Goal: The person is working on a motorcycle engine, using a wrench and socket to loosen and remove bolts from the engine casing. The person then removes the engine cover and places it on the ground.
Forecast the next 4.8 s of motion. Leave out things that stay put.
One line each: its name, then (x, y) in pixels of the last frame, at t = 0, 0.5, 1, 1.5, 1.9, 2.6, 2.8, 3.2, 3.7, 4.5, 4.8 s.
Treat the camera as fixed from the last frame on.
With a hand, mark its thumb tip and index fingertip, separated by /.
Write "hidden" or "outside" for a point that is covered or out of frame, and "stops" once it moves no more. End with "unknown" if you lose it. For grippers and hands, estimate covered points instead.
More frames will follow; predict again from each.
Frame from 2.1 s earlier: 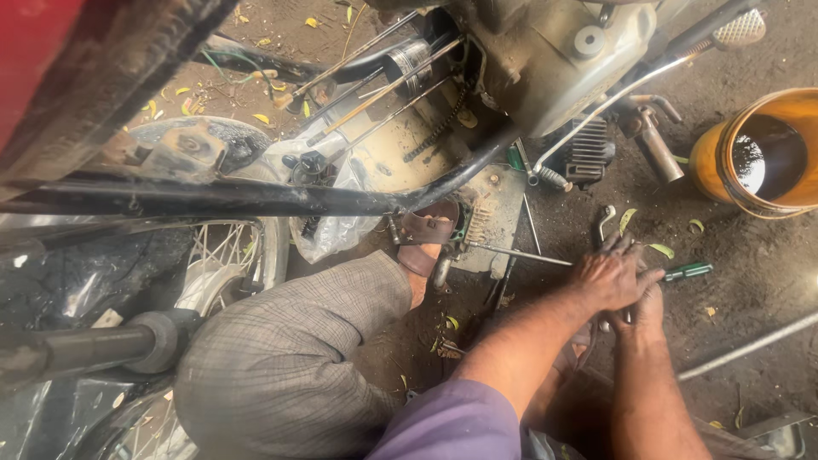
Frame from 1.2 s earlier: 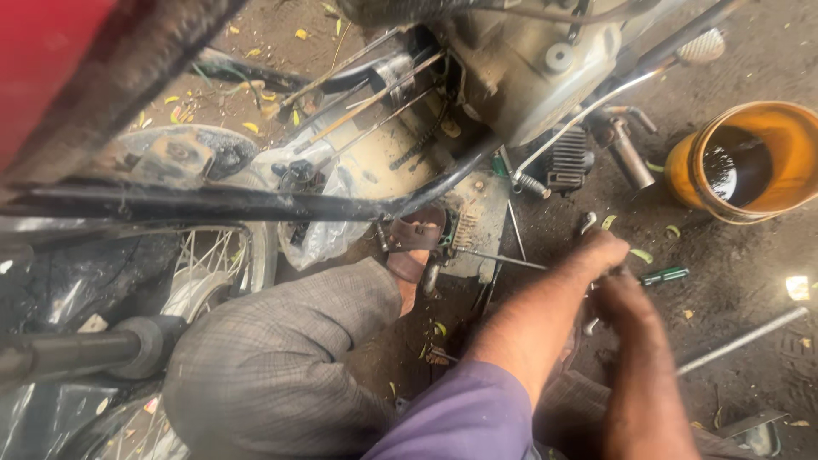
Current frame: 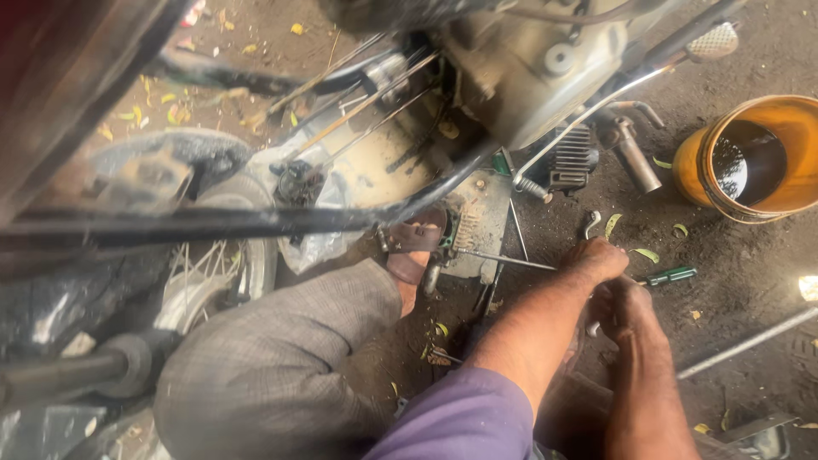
left hand: (622, 250)/(603, 254) (623, 251)/(606, 263) (640, 228)/(633, 251) (639, 225)/(627, 245) (633, 251)/(618, 265) (633, 248)/(624, 256) (645, 251)/(637, 249) (649, 240)/(632, 252) (637, 239)/(627, 259) (629, 254)/(618, 259) (640, 228)/(634, 243)
right hand: (610, 279)/(605, 286) (601, 295)/(600, 297) (607, 259)/(608, 265) (625, 262)/(610, 270) (622, 277)/(618, 283) (608, 266)/(603, 276) (605, 260)/(606, 269) (613, 260)/(617, 272) (617, 271)/(611, 279) (610, 282)/(601, 291) (619, 251)/(614, 260)

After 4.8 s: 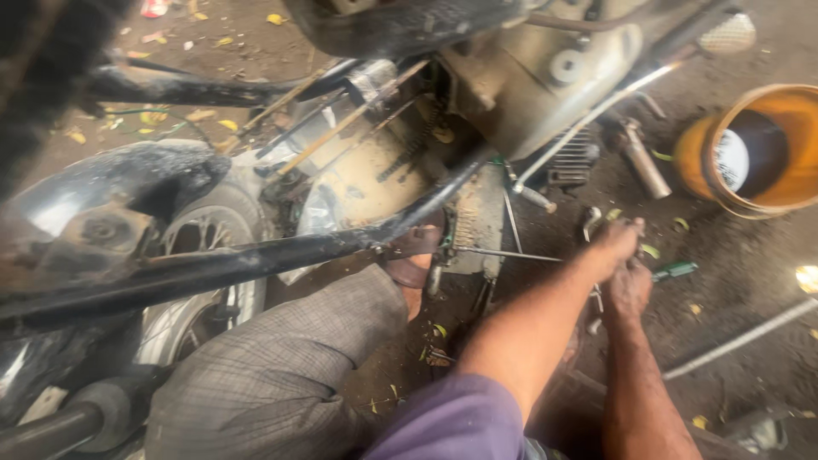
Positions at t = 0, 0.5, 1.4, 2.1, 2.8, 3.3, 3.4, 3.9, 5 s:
long metal T-handle socket wrench: (544, 258) (543, 256) (545, 266) (539, 262) (518, 277) (542, 276) (549, 277) (551, 265) (546, 264)
left hand: (636, 224)/(629, 238) (644, 218)/(639, 230) (636, 245)/(617, 257) (621, 269)/(619, 259) (577, 283)/(572, 276) (627, 359)/(659, 298) (641, 361)/(666, 301) (664, 324)/(662, 277) (648, 232)/(630, 244)
right hand: (615, 249)/(609, 258) (603, 257)/(606, 270) (629, 273)/(617, 285) (628, 265)/(607, 269) (593, 306)/(591, 284) (589, 289)/(592, 269) (591, 288)/(596, 264) (590, 281)/(591, 257) (607, 262)/(613, 263)

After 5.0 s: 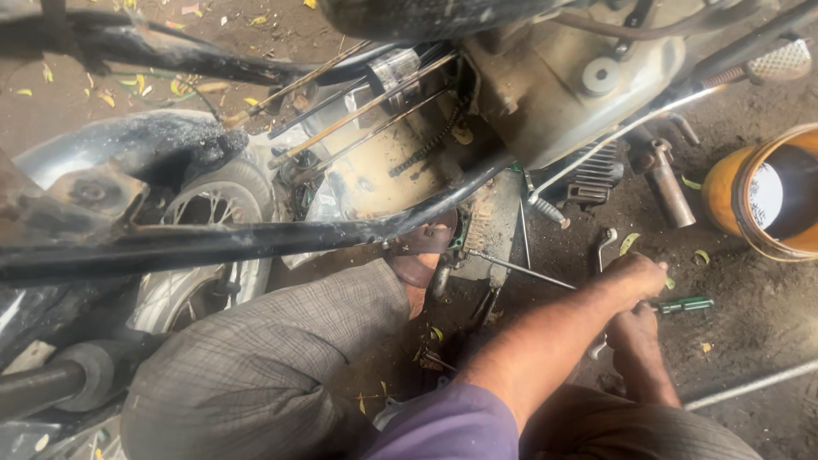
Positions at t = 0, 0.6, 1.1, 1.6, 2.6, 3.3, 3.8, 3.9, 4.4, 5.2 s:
left hand: (665, 261)/(645, 271) (693, 316)/(685, 314) (660, 278)/(649, 277) (662, 277)/(649, 277) (696, 288)/(681, 283) (692, 312)/(669, 315) (656, 316)/(650, 309) (644, 315)/(637, 305) (649, 261)/(638, 261) (650, 258)/(640, 259)
right hand: (620, 287)/(626, 289) (611, 284)/(619, 280) (612, 288)/(616, 283) (623, 290)/(625, 285) (633, 281)/(637, 269) (639, 286)/(643, 269) (649, 286)/(625, 265) (646, 281)/(624, 259) (623, 298)/(608, 299) (629, 289)/(626, 285)

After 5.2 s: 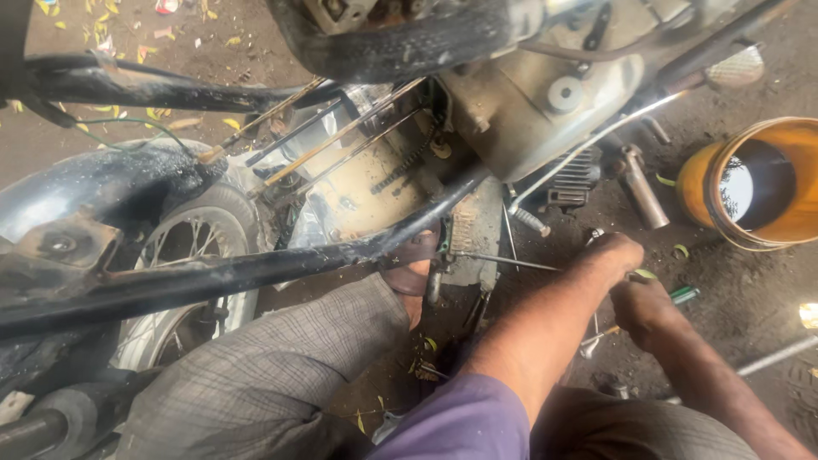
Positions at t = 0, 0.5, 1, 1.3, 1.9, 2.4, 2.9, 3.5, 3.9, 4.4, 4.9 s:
long metal T-handle socket wrench: (542, 267) (543, 267) (541, 267) (540, 269) (535, 266) (541, 259) (542, 256) (524, 256) (529, 257) (532, 256) (527, 251)
left hand: (636, 256)/(626, 257) (625, 250)/(616, 249) (627, 242)/(616, 238) (628, 243)/(619, 238) (575, 274)/(557, 271) (557, 272)/(534, 266) (559, 268)/(536, 258) (609, 237)/(590, 229) (637, 226)/(623, 232) (629, 210)/(615, 215) (624, 219)/(628, 231)
right hand: (616, 287)/(614, 283) (601, 282)/(606, 277) (592, 277)/(603, 270) (604, 281)/(600, 273) (592, 280)/(595, 264) (601, 259)/(593, 265) (606, 265)/(601, 254) (595, 264)/(595, 273) (598, 265)/(596, 268) (601, 258)/(604, 247) (602, 251)/(614, 258)

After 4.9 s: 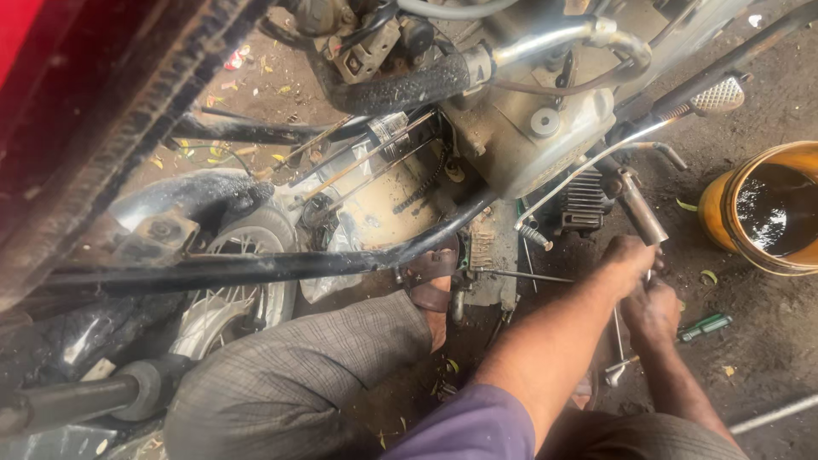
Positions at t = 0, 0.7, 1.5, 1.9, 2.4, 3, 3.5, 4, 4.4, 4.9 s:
left hand: (654, 245)/(660, 257) (655, 240)/(655, 250) (615, 315)/(615, 261) (686, 353)/(681, 277) (682, 298)/(656, 288) (642, 309)/(640, 260) (655, 257)/(648, 262) (660, 223)/(648, 241) (663, 233)/(651, 240) (659, 257)/(646, 240)
right hand: (631, 277)/(646, 285) (633, 273)/(633, 270) (627, 308)/(627, 286) (622, 307)/(621, 280) (622, 288)/(619, 286) (633, 304)/(628, 303) (622, 309)/(616, 308) (618, 291)/(629, 282) (620, 287)/(630, 271) (653, 264)/(628, 254)

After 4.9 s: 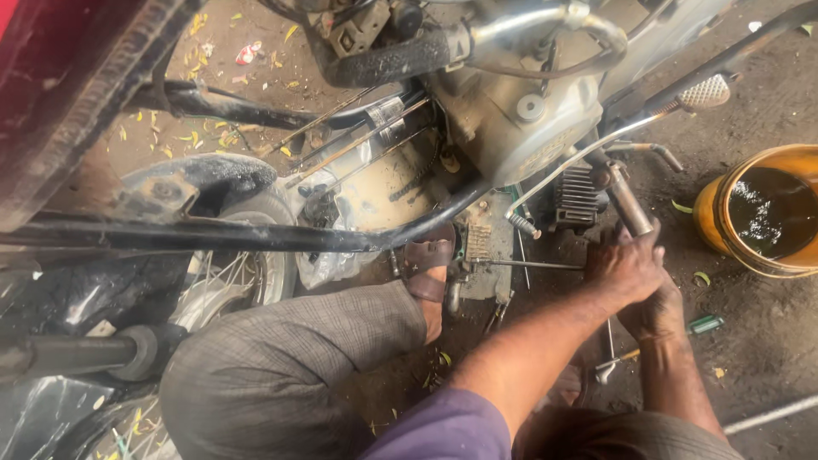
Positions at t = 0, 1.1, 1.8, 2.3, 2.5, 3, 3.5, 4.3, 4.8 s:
long metal T-handle socket wrench: (560, 266) (563, 274) (558, 273) (553, 280) (547, 278) (547, 275) (559, 282) (556, 277) (565, 277)
left hand: (653, 252)/(641, 236) (650, 257)/(632, 258) (656, 341)/(656, 262) (674, 284)/(638, 277) (652, 312)/(632, 259) (617, 248)/(604, 256) (659, 247)/(647, 256) (656, 240)/(658, 258) (671, 264)/(664, 275)
right hand: (645, 257)/(621, 247) (644, 265)/(635, 255) (631, 267)/(625, 260) (616, 280)/(614, 275) (620, 298)/(615, 291) (609, 289)/(599, 288) (612, 306)/(620, 303) (606, 287)/(607, 291) (677, 275)/(678, 288)

